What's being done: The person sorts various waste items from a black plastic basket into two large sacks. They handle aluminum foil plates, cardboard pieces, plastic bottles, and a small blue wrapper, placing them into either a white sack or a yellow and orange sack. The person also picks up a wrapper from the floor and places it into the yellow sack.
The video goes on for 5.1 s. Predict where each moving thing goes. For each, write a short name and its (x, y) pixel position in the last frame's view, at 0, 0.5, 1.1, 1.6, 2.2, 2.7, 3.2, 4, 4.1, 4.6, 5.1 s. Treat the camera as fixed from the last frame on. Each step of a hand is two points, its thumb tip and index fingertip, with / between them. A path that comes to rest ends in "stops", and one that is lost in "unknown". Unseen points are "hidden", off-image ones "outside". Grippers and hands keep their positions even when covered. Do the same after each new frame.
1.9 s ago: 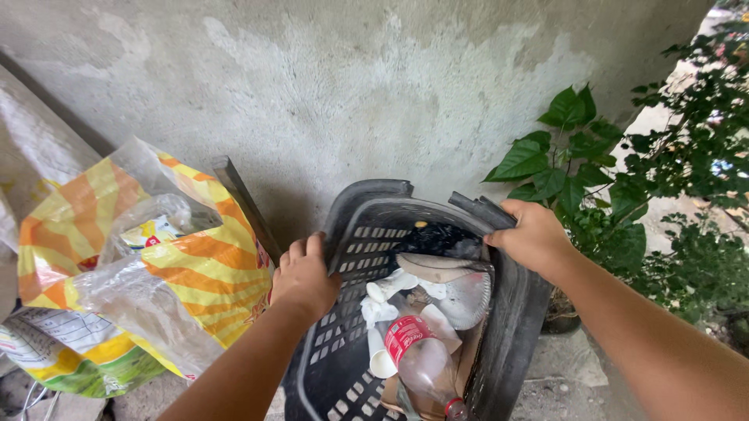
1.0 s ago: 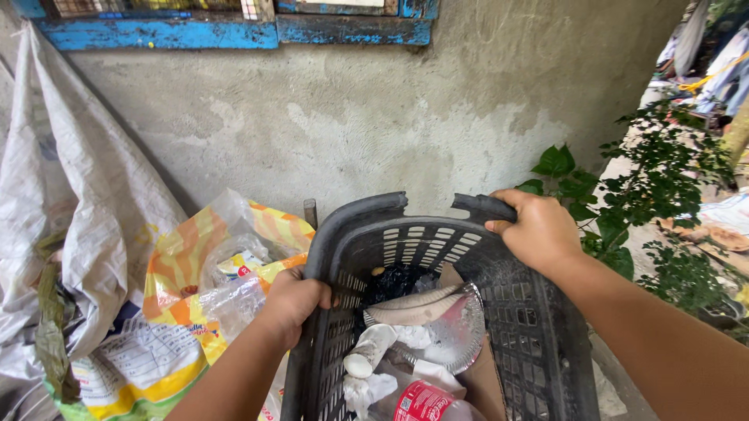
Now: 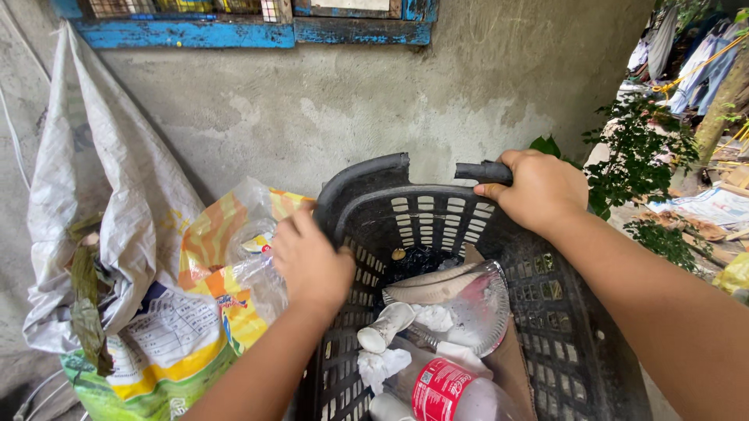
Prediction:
black plastic basket: (462, 304) (444, 326) (433, 341) (433, 339) (455, 337) (486, 343) (480, 349) outside outside outside outside
round foil paper plate: (439, 275) (439, 275) (439, 275) (434, 298) (415, 283) (423, 324) (408, 342) outside outside outside outside
left hand: (342, 251)/(312, 208) (419, 352)/(431, 327) (408, 355)/(412, 317) (386, 327)/(394, 300) (368, 283)/(367, 261) (351, 281)/(344, 259) (302, 299)/(298, 278) (87, 385)/(98, 350) (48, 400)/(62, 361) outside outside
right hand: (476, 193)/(500, 181) (465, 210)/(484, 197) (458, 222)/(482, 205) (451, 222)/(473, 206) (467, 220)/(485, 205) (483, 231)/(498, 215) (464, 240)/(475, 216) (321, 287)/(344, 258) (305, 299)/(328, 270) (245, 343)/(274, 313) (209, 353)/(237, 322)

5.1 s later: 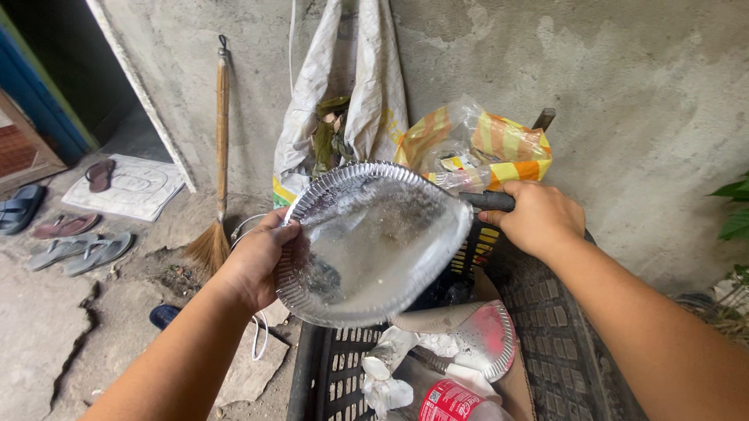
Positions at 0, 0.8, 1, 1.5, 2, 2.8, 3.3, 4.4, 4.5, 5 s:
black plastic basket: (462, 322) (370, 298) (338, 291) (345, 274) (349, 265) (325, 249) (333, 251) (339, 258) (339, 258) (347, 272)
round foil paper plate: (372, 243) (282, 187) (269, 168) (282, 168) (313, 151) (339, 133) (341, 142) (344, 154) (345, 155) (347, 147)
left hand: (296, 222)/(308, 209) (219, 196)/(235, 193) (205, 180)/(210, 169) (224, 174)/(227, 144) (285, 142)/(290, 134) (304, 158)/(318, 138) (317, 164)/(323, 144) (316, 169)/(316, 164) (313, 168)/(313, 160) (311, 166)/(302, 152)
right hand: (480, 218)/(496, 202) (399, 205)/(419, 183) (376, 200)/(397, 182) (381, 201)/(404, 191) (384, 196)/(403, 186) (355, 183)/(381, 187) (356, 187)/(375, 197) (377, 212)/(388, 201) (378, 215)/(386, 195) (397, 228)/(406, 213)

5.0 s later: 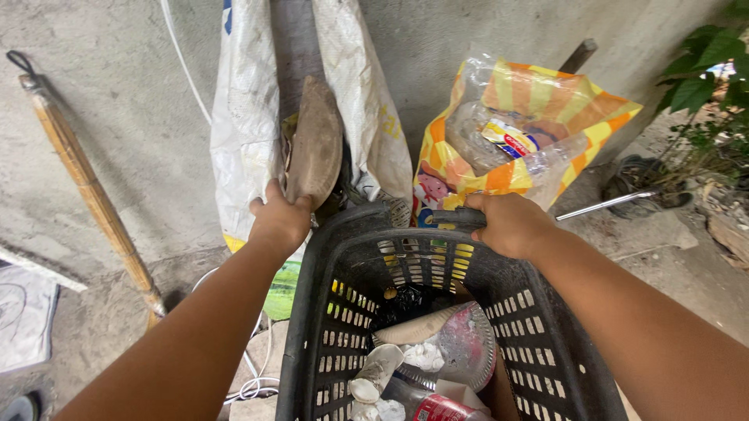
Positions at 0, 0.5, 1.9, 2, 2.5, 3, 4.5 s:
black plastic basket: (433, 322) (508, 347) (643, 408) (636, 409) (595, 400) (579, 392) hidden
round foil paper plate: (315, 143) (307, 163) stops
left hand: (307, 197)/(270, 178) (385, 209)/(366, 173) (556, 276)/(553, 237) (552, 273)/(548, 237) (542, 272)/(535, 241) (526, 263)/(518, 236) (447, 220)/(442, 191)
right hand: (474, 239)/(468, 212) (594, 268)/(598, 240) (722, 372)/(719, 339) (715, 376)/(712, 345) (674, 372)/(678, 352) (657, 365)/(653, 335) (522, 250)/(519, 230)

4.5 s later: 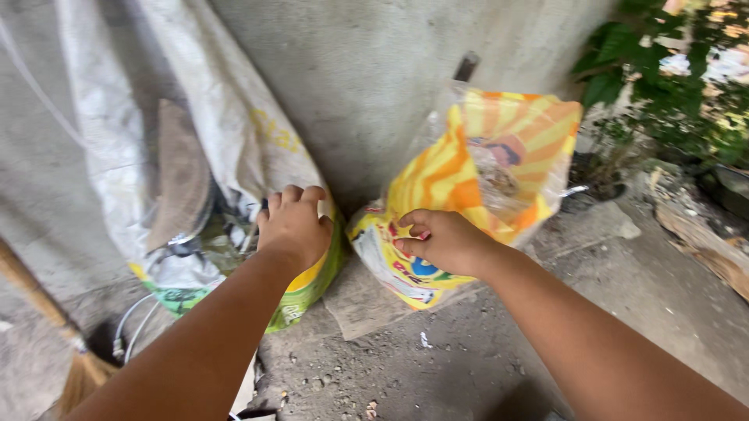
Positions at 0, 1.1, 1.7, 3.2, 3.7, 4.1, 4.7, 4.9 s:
round foil paper plate: (181, 175) (224, 158) (232, 165) (239, 189) (234, 197) (244, 204) (242, 189) (246, 188)
white woven sack with green bottom: (205, 181) (205, 181) (205, 181) (205, 181) (205, 181) (268, 218) (263, 214) (266, 210)
left hand: (325, 224)/(320, 194) (204, 190)/(183, 177) (207, 193)/(190, 182) (196, 200)/(209, 188) (182, 217)/(190, 181) (187, 199)/(166, 186) (175, 208)/(178, 187) (182, 207)/(183, 198)
right hand: (399, 247)/(403, 226) (242, 208)/(247, 181) (244, 206)/(255, 184) (255, 189)/(261, 174) (248, 187)/(253, 167) (255, 207)/(264, 170) (208, 216)/(255, 190) (208, 223)/(247, 218)

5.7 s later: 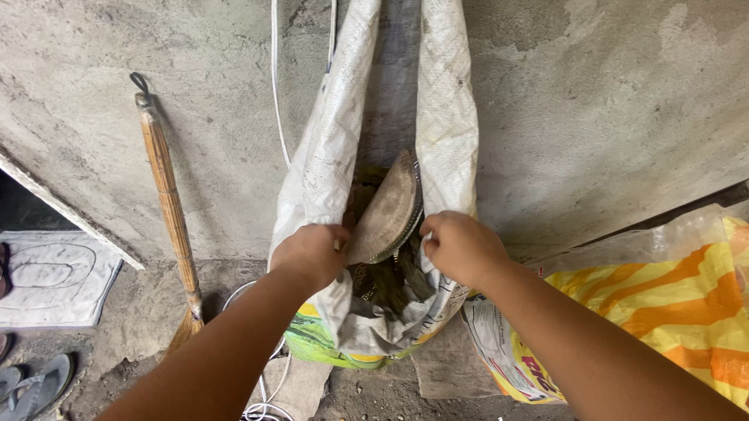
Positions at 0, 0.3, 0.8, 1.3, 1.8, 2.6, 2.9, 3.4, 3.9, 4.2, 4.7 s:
white woven sack with green bottom: (377, 228) (376, 236) (394, 235) (415, 240) (432, 243) (464, 288) (436, 280) (404, 289) (421, 291) (435, 280) (435, 289)
left hand: (338, 256)/(346, 240) (350, 286)/(357, 280) (349, 310)/(360, 291) (378, 353)/(367, 295) (384, 373)/(369, 293) (386, 346)/(374, 332) (382, 321)/(382, 312) (367, 330)/(366, 318) (380, 341)/(378, 340) (397, 341)/(396, 339) (397, 349)/(393, 347)
right hand: (426, 248)/(426, 237) (448, 293)/(422, 280) (480, 282)/(476, 275) (515, 271)/(507, 267) (524, 273)/(518, 270) (527, 292)/(515, 285) (518, 327)/(498, 297) (504, 348)/(476, 308) (494, 350)/(468, 305) (508, 340)/(501, 326) (530, 331)/(500, 319)

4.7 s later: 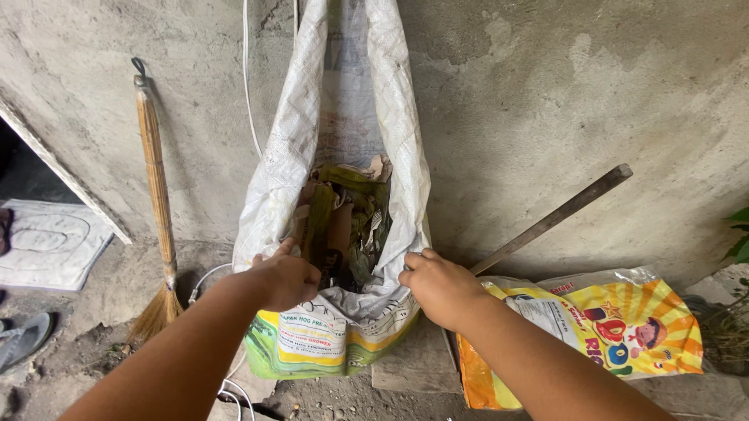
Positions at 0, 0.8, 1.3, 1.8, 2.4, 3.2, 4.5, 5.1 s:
white woven sack with green bottom: (337, 234) (346, 207) (334, 217) (329, 215) (337, 215) (336, 214) (320, 196) (316, 200)
left hand: (313, 294)/(313, 296) (294, 217)/(290, 226) (301, 273)/(301, 275) (277, 256)/(264, 235) (289, 245)/(262, 242) (255, 244)/(274, 226) (211, 232)/(244, 238) (232, 223)/(216, 240)
right hand: (426, 287)/(405, 279) (424, 233)/(426, 232) (404, 278)/(414, 275) (405, 242)/(417, 221) (388, 240)/(398, 215) (384, 233)/(382, 228) (423, 204)/(394, 214) (400, 219)/(386, 205)

